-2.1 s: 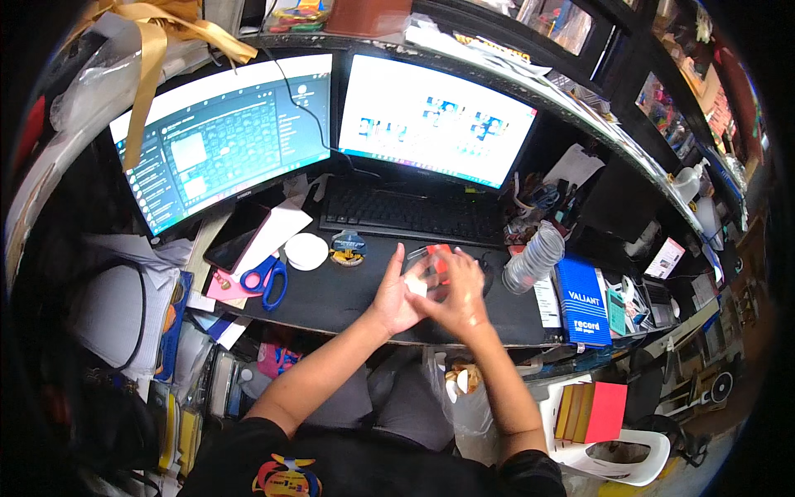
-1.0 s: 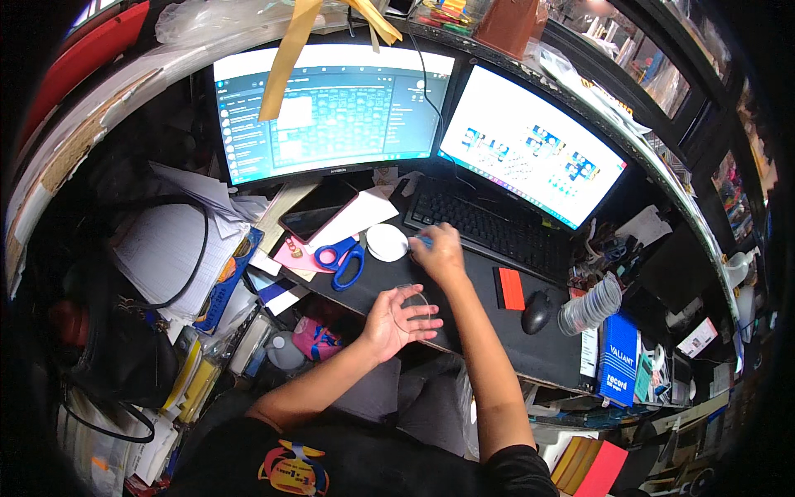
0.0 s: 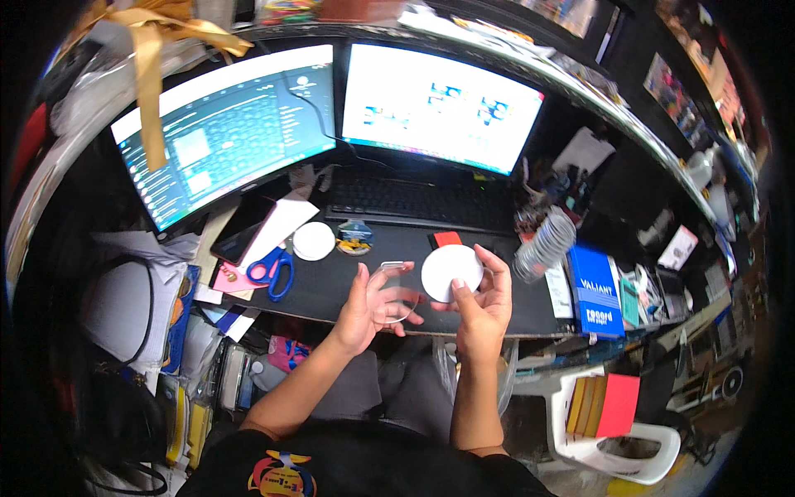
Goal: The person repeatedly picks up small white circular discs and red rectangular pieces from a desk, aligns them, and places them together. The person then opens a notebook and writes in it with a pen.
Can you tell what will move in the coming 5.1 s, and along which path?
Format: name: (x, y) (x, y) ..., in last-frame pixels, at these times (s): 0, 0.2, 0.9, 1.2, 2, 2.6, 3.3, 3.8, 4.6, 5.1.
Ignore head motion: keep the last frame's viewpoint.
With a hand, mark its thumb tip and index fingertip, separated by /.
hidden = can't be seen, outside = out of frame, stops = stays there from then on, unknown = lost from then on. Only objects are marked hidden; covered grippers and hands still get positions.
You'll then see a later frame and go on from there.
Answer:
clear round acrylic medal: (390, 296) (431, 302) (431, 318) (431, 317) (443, 333) (442, 332) (436, 327) (432, 317) (441, 310) (447, 313)
white round sticker disc: (451, 273) (471, 290) (505, 312) (446, 325) (438, 343) (436, 344) (436, 344) (435, 327) (445, 321) (450, 321)
left hand: (356, 263)/(410, 268) (443, 298)/(455, 270) (460, 350)/(452, 284) (449, 342)/(447, 292) (448, 354)/(453, 309) (448, 354)/(452, 311) (440, 331)/(438, 304) (430, 317)/(425, 303) (424, 305)/(423, 281) (425, 308)/(429, 281)
right hand: (455, 280)/(481, 245) (481, 288)/(500, 270) (517, 321)/(527, 316) (449, 347)/(466, 347) (462, 337)/(470, 313) (459, 339)/(465, 323) (443, 349)/(471, 326) (441, 330)/(464, 302) (465, 321)/(473, 319) (474, 322)/(477, 306)

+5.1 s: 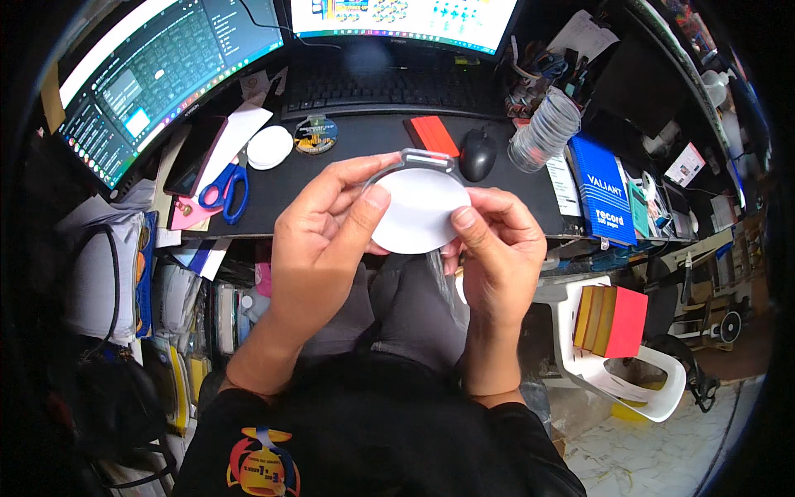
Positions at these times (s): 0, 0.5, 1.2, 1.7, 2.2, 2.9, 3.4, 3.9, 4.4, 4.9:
clear round acrylic medal: (419, 201) (421, 203) (412, 203) (411, 202) (410, 198) (405, 199) (407, 199) (403, 195) stops
white round sticker disc: (419, 210) (421, 211) (412, 209) (411, 208) (410, 201) (405, 204) (407, 204) (402, 199) stops
left hand: (384, 195)/(390, 160) (377, 189)/(382, 151) (370, 187)/(375, 147) (367, 187)/(375, 148) (368, 181)/(377, 144) (360, 186)/(374, 147) (363, 183)/(374, 148) (357, 177)/(373, 144) (354, 171)/(372, 145) (351, 171)/(371, 147)
right hand: (460, 212)/(462, 191) (466, 209)/(469, 191) (461, 211)/(466, 192) (458, 210)/(463, 190) (458, 198)/(458, 183) (453, 203)/(457, 187) (456, 205)/(458, 186) (455, 196)/(451, 181) (451, 192)/(447, 179) (446, 194)/(445, 183)

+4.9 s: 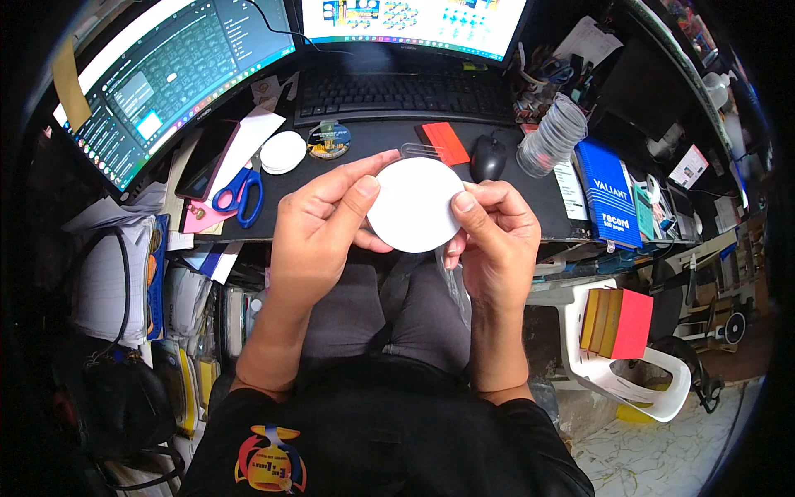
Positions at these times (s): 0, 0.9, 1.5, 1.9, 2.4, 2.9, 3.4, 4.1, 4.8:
clear round acrylic medal: (416, 200) (422, 211) (408, 207) (382, 178) (402, 181) (401, 180) stops
white round sticker disc: (416, 204) (422, 215) (408, 207) (382, 178) (402, 180) (400, 178) (400, 181) stops
red rectangular squeegee: (445, 142) (445, 142) (445, 142) (435, 135) (431, 125) (406, 197) (401, 193) (399, 155) (387, 155)
white round backing paper: hidden hidden hidden hidden hidden hidden (402, 172) (364, 153) (427, 243)
left hand: (373, 177)/(391, 154) (383, 195)/(401, 169) (384, 182)/(397, 177) (397, 194)/(375, 145) (372, 186)/(375, 130) (375, 165)/(389, 155) (393, 171)/(396, 163) (348, 151)/(343, 150) (422, 234)/(418, 225)
right hand: (464, 200)/(462, 189) (448, 198)/(466, 204) (439, 171)/(434, 185) (423, 159)/(456, 130) (428, 144)/(446, 129) (435, 206)/(422, 191) (422, 198)/(417, 188) (404, 166)/(406, 156) (402, 162)/(402, 153)

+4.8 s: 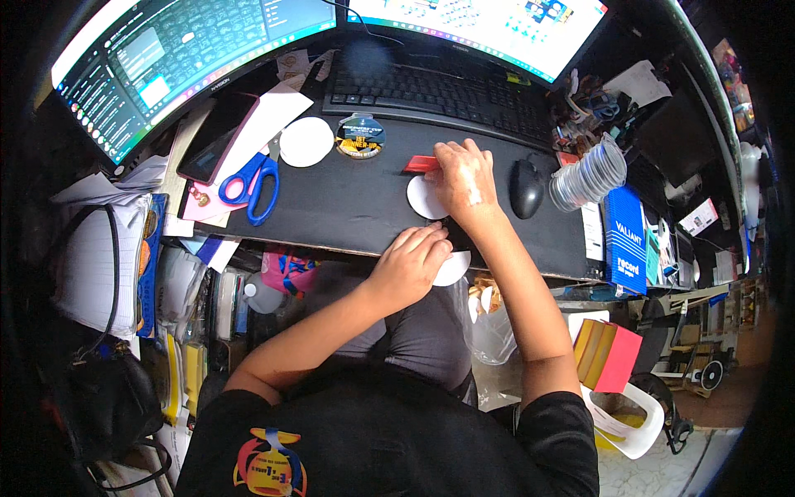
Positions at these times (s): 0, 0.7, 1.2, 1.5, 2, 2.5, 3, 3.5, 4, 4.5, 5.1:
clear round acrylic medal: (427, 198) (427, 198) (438, 199) (435, 231) (362, 137) (362, 136) (362, 136) (362, 136) (362, 136) (362, 136) hidden
white round sticker disc: (427, 198) (427, 198) (439, 200) (436, 231) (362, 137) (362, 136) (362, 136) (362, 136) (362, 136) (362, 136) hidden
red rectangular squeegee: (424, 164) (446, 141) (469, 163) stops
white round backing paper: (451, 267) (448, 268) (496, 300) hidden hidden hidden hidden hidden hidden hidden hidden
clear round acrylic medal: hidden hidden (614, 164) (614, 164) (614, 164) (605, 155) (608, 155) (447, 215) (444, 218) (442, 221) (430, 196)
left hand: (447, 256)/(445, 247) (441, 255)/(438, 245) (452, 238)/(442, 184) (432, 265)/(443, 222) (350, 117)/(336, 108) (324, 131)/(317, 119) (338, 136)/(327, 118) (417, 165)/(480, 192) (375, 187)/(437, 192) (422, 185)/(464, 201) (405, 159)/(448, 176)
right hand: (436, 174)/(438, 164) (449, 158)/(466, 142) (510, 312)/(510, 295) (507, 306)/(517, 280) (477, 256)/(482, 239) (592, 151)/(612, 147) (587, 158)/(617, 140) (427, 247)/(443, 161) (359, 240)/(384, 172) (495, 281)/(533, 226) (313, 128)/(326, 116)

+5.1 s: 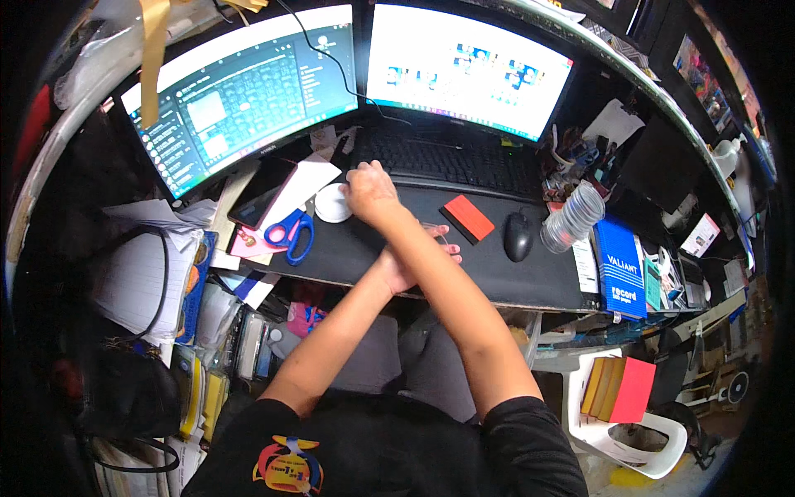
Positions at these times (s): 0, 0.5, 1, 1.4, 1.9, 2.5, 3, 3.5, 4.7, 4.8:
clear round acrylic medal: (435, 246) (435, 238) (431, 239) (431, 236) (407, 244) (453, 252) (447, 252) (440, 251) (443, 232) (444, 233)
white round sticker disc: (333, 201) (337, 195) (336, 201) (335, 199) (417, 190) (475, 234) (466, 234) (461, 234) (443, 250) (444, 249)
left hand: (415, 218)/(450, 231) (408, 219)/(438, 214) (407, 217)/(436, 214) (402, 215)/(432, 212) (365, 204)/(420, 197) (468, 263)/(458, 199) (461, 269)/(451, 201) (454, 269)/(448, 203) (457, 248)/(447, 200) (455, 247)/(447, 202)
right hand: (341, 192)/(351, 183) (344, 194)/(351, 176) (336, 213)/(358, 185) (352, 187)/(350, 178) (429, 181)/(435, 163) (488, 226)/(508, 195) (480, 232)/(497, 193) (475, 232)/(494, 193) (457, 255)/(471, 228) (458, 253)/(473, 224)

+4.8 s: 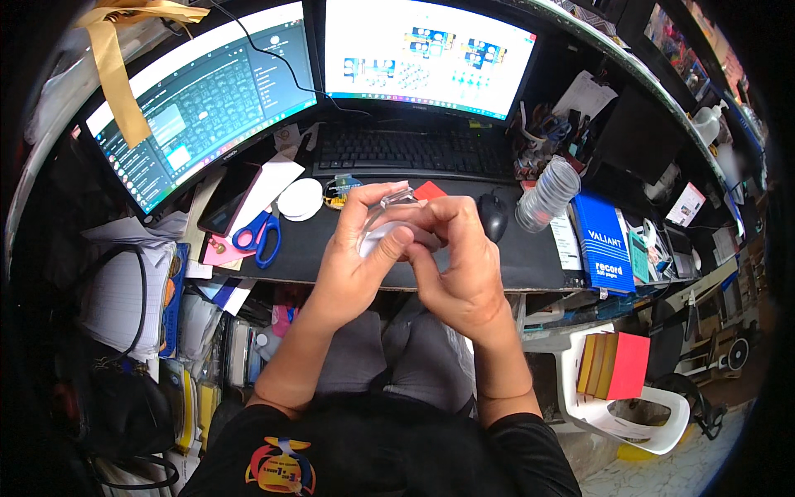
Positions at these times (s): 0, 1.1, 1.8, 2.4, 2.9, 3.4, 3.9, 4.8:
clear round acrylic medal: (393, 221) (413, 226) (415, 229) (420, 235) (418, 233) (420, 237) stops
white round sticker disc: (393, 239) (413, 234) (415, 236) (420, 240) (418, 237) (420, 241) stops
left hand: (408, 235)/(399, 189) (385, 217)/(386, 192) (382, 217)/(389, 196) (382, 219)/(393, 198) (381, 215)/(393, 194) (383, 219)/(395, 197) (385, 224)/(393, 200) (377, 223)/(390, 200)
right hand: (416, 241)/(425, 209) (453, 224)/(445, 206) (462, 228)/(448, 212) (468, 231)/(451, 218) (465, 229)/(448, 217) (468, 234)/(452, 218) stops

